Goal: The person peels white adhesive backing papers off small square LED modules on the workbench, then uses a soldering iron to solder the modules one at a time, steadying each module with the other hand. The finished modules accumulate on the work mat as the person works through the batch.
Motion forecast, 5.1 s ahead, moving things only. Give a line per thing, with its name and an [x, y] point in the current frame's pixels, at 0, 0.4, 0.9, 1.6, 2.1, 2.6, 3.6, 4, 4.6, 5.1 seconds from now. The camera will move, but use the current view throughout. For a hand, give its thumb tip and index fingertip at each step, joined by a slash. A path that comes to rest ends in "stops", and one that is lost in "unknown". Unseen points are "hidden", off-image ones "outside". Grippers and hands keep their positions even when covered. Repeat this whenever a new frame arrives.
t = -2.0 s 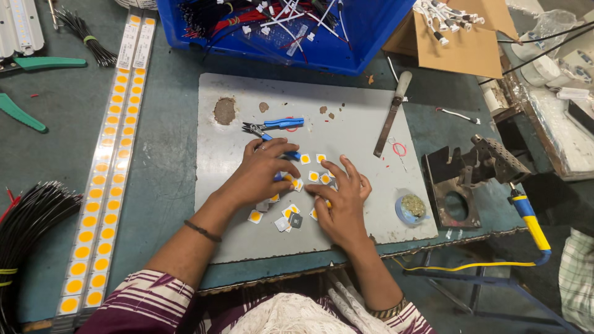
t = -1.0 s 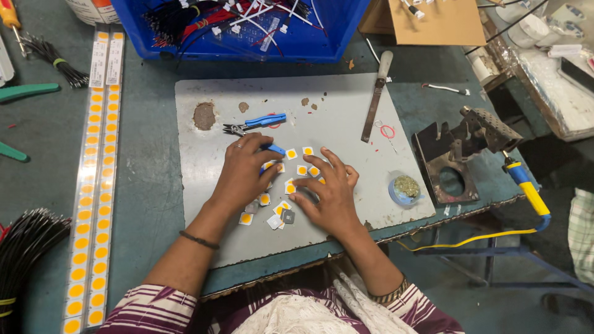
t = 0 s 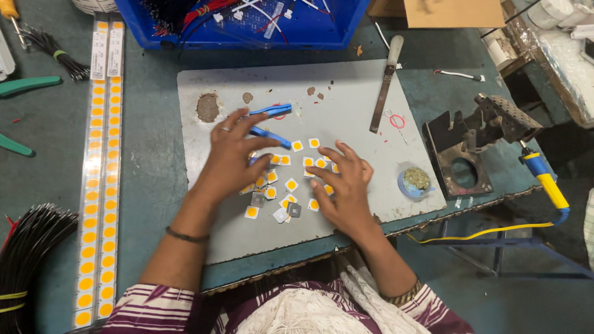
square yellow-and-white LED module: [294, 210] [294, 210] [294, 210] [293, 208] [307, 219] [308, 217] [327, 216] hidden hidden hidden
square yellow-and-white LED module: [280, 215] [280, 215] [280, 215] [280, 215] [280, 215] [280, 215] [280, 215] [280, 215] [296, 220] [299, 220]
left hand: [270, 161]/[279, 147] [270, 170]/[270, 154] [308, 204]/[306, 165] [278, 214]/[298, 164] [296, 224]/[322, 178] [287, 199]/[300, 160] [285, 251]/[275, 219] [287, 232]/[276, 211] [288, 224]/[278, 221] [302, 233]/[297, 206]
right hand: [314, 185]/[308, 170] [322, 177]/[306, 153] [333, 203]/[327, 178] [293, 219]/[299, 205] [321, 229]/[319, 215] [304, 224]/[305, 209] [341, 216]/[342, 194] [300, 231]/[292, 216] [304, 229]/[301, 221] [307, 220]/[301, 196]

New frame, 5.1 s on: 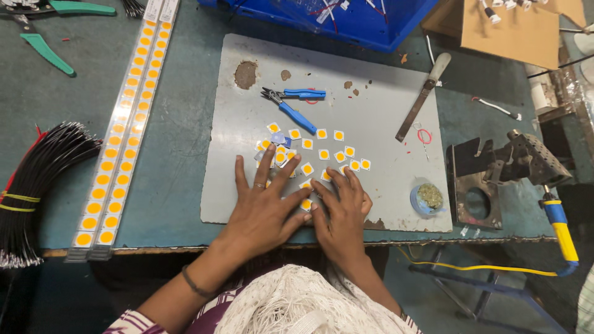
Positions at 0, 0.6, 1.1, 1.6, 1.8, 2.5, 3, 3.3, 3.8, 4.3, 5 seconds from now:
left hand: [307, 217]/[307, 191] [289, 201]/[286, 167] [276, 210]/[271, 177] [295, 197]/[289, 149] [294, 199]/[291, 154] [289, 205]/[277, 164] [289, 210]/[281, 168] [289, 215]/[282, 173] [287, 215]/[280, 180] [279, 140]/[281, 127] [280, 152]/[284, 137]
right hand: [314, 207]/[313, 182] [307, 197]/[303, 169] [288, 192]/[278, 165] [306, 185]/[293, 165] [305, 191]/[294, 176] [301, 191]/[290, 171] [297, 186]/[293, 162] [286, 178]/[290, 165] [307, 161]/[297, 138] [288, 141]/[294, 133] [306, 144]/[298, 135]

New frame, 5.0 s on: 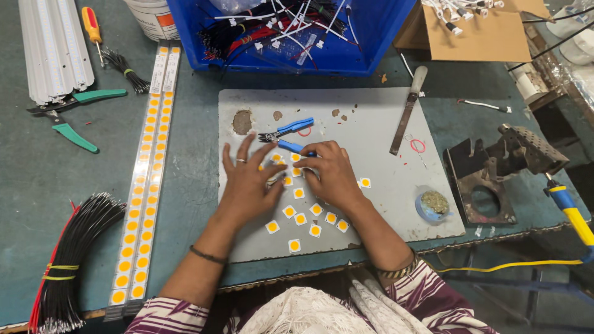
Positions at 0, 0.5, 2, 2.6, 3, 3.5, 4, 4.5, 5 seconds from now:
left hand: [283, 185]/[285, 171] [260, 176]/[265, 161] [292, 197]/[280, 162] [292, 201]/[280, 161] [247, 183]/[239, 159] [270, 228]/[257, 194] [269, 223]/[254, 187] [267, 219]/[248, 188] [270, 228]/[245, 191]
right hand: [307, 173]/[298, 167] [291, 173]/[290, 163] [306, 191]/[287, 169] [307, 194]/[287, 171] [311, 187]/[295, 163] [290, 197]/[279, 169] [280, 192]/[276, 164] [277, 207]/[269, 177] [283, 215]/[264, 185]

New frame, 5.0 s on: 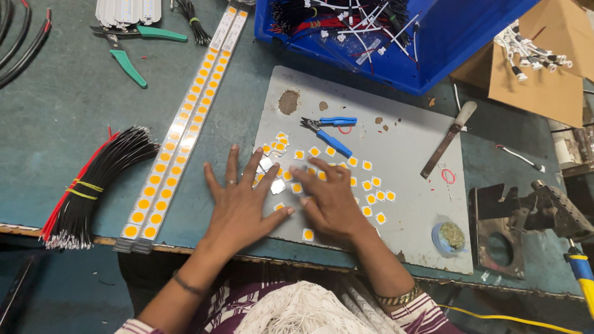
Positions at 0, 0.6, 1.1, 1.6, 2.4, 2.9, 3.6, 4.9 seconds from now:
square yellow-and-white LED module: [278, 186] [278, 186] [278, 186] [278, 186] [278, 186] [278, 186] [269, 193] [267, 213]
left hand: [290, 211]/[275, 168] [291, 206]/[272, 162] [292, 207]/[274, 163] [299, 216]/[290, 171] [300, 214]/[290, 170] [274, 201]/[269, 182] [274, 196]/[266, 195] [265, 211]/[257, 213]
right hand: [305, 202]/[296, 168] [302, 198]/[293, 161] [314, 187]/[305, 156] [314, 194]/[307, 167] [323, 179]/[315, 155] [313, 190]/[305, 164] [298, 204]/[290, 182] [296, 230]/[303, 194]

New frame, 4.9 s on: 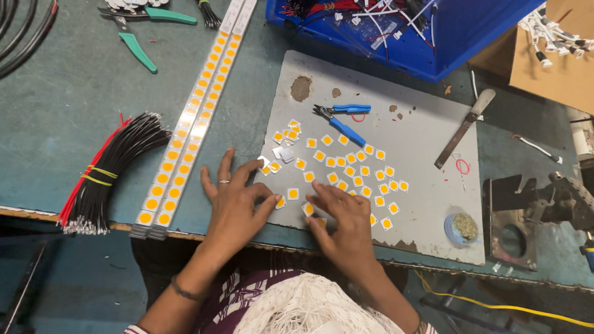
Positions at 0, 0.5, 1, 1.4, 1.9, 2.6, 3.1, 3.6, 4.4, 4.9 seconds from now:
left hand: [278, 200]/[269, 202] [266, 176]/[259, 157] [268, 183]/[264, 182] [278, 207]/[269, 179] [284, 208]/[274, 173] [280, 167]/[274, 154] [282, 140]/[285, 119] [284, 136]/[290, 112] [288, 154]/[277, 146] [269, 158]/[261, 155]
right hand: [308, 218]/[316, 183] [307, 202]/[303, 165] [289, 186]/[281, 156] [286, 182]/[281, 155] [303, 176]/[291, 155] [286, 166]/[284, 134] unknown

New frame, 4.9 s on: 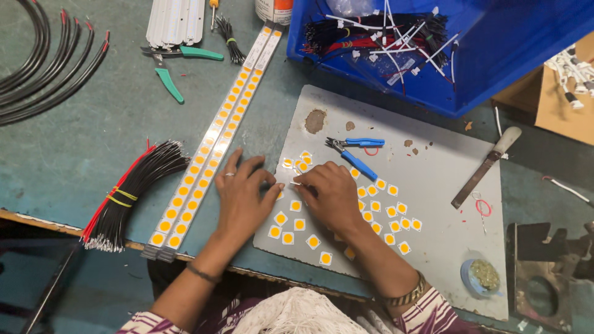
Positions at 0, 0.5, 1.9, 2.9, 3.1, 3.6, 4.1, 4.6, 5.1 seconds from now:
left hand: [279, 187]/[272, 183] [289, 203]/[287, 190] [314, 236]/[312, 213] [355, 259]/[357, 217] [360, 252]/[356, 206] [294, 165]/[296, 148] [300, 178]/[299, 164] [303, 159]/[297, 146] [287, 162]/[290, 154]
right hand: [295, 189]/[297, 182] [296, 199]/[309, 196] [373, 243]/[378, 240] [385, 231]/[387, 209] [375, 238]/[377, 211] [360, 193]/[360, 162] [318, 170]/[314, 145] [322, 163]/[317, 143] [319, 150]/[316, 124]

